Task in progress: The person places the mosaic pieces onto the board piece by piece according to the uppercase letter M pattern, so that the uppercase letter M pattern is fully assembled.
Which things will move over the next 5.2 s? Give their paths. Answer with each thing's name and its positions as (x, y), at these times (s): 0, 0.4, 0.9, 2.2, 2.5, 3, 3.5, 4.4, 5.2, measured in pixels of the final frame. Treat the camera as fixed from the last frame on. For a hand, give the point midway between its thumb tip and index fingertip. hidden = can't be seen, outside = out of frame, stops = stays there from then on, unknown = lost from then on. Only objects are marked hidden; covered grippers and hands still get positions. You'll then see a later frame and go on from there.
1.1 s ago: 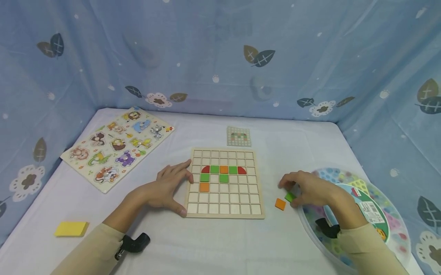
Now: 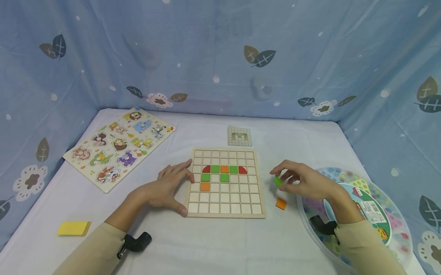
green square mosaic tile: (278, 183) (266, 177) (253, 176) (244, 178) stops
right hand: (278, 183) (267, 178) (254, 176) (243, 178) (243, 179) (244, 177) (255, 181) (272, 193) (276, 197)

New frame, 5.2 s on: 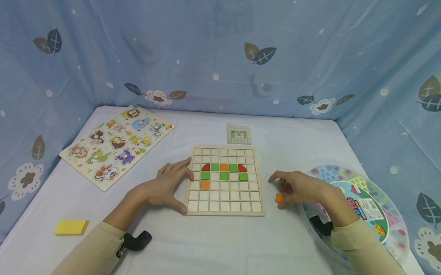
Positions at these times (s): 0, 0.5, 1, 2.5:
orange square mosaic tile: (279, 198) (277, 188) (268, 180) (245, 182)
right hand: (276, 195) (276, 186) (269, 181) (243, 185)

